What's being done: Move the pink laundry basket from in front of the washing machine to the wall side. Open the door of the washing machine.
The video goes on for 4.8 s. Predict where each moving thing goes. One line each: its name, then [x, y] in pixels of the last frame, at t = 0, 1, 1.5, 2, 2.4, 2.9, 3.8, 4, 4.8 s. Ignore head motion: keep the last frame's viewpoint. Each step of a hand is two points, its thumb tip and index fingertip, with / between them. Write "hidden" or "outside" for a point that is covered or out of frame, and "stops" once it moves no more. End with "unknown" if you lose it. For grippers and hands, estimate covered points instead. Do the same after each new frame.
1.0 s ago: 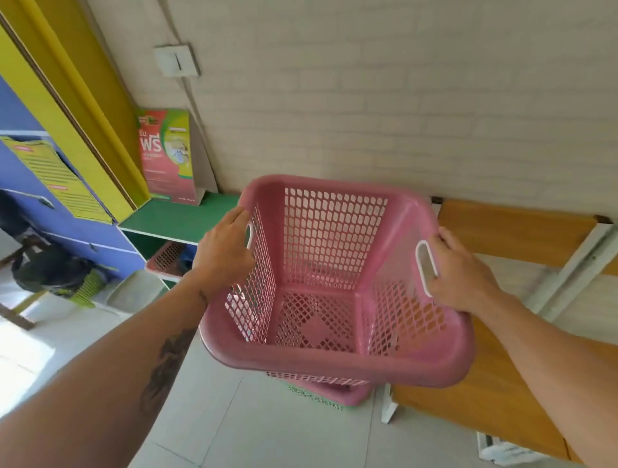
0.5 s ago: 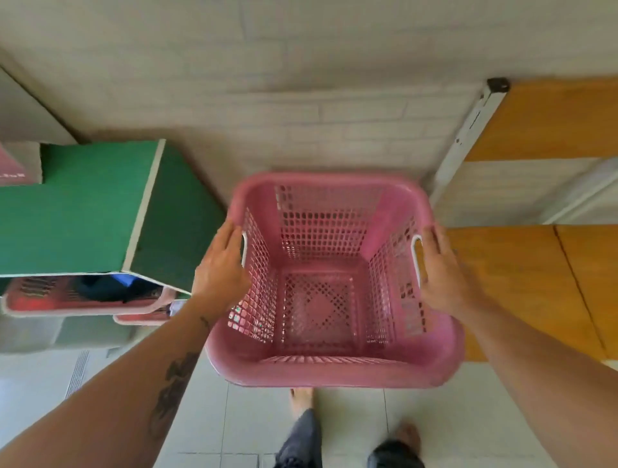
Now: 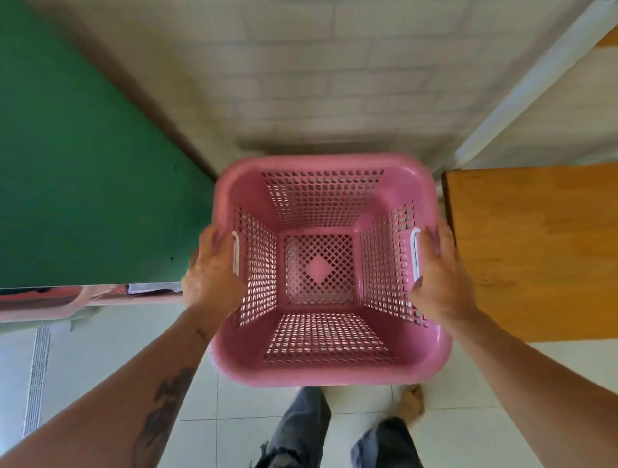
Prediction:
pink plastic laundry basket: [326, 270] [481, 429] hidden hidden hidden hidden hidden hidden hidden
left hand: [229, 284]/[235, 236] outside unknown
right hand: [417, 293]/[420, 235] outside unknown

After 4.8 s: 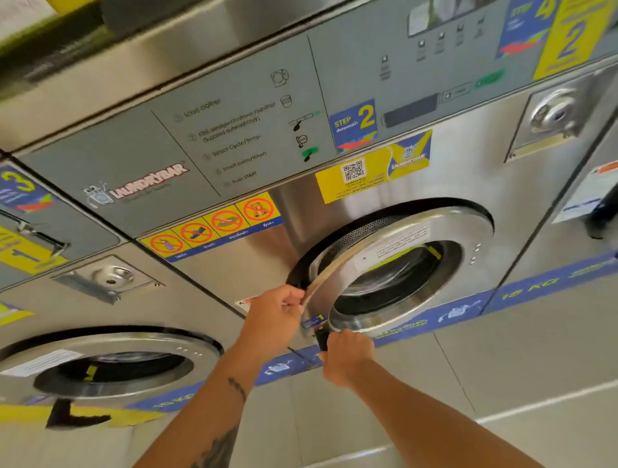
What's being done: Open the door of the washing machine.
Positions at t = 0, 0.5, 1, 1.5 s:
round steel washing machine door: [394, 273] [458, 344] [582, 352] outside
left hand: [299, 309]/[309, 301] [438, 458]/[500, 413] outside outside
right hand: [327, 357]/[338, 346] outside outside outside

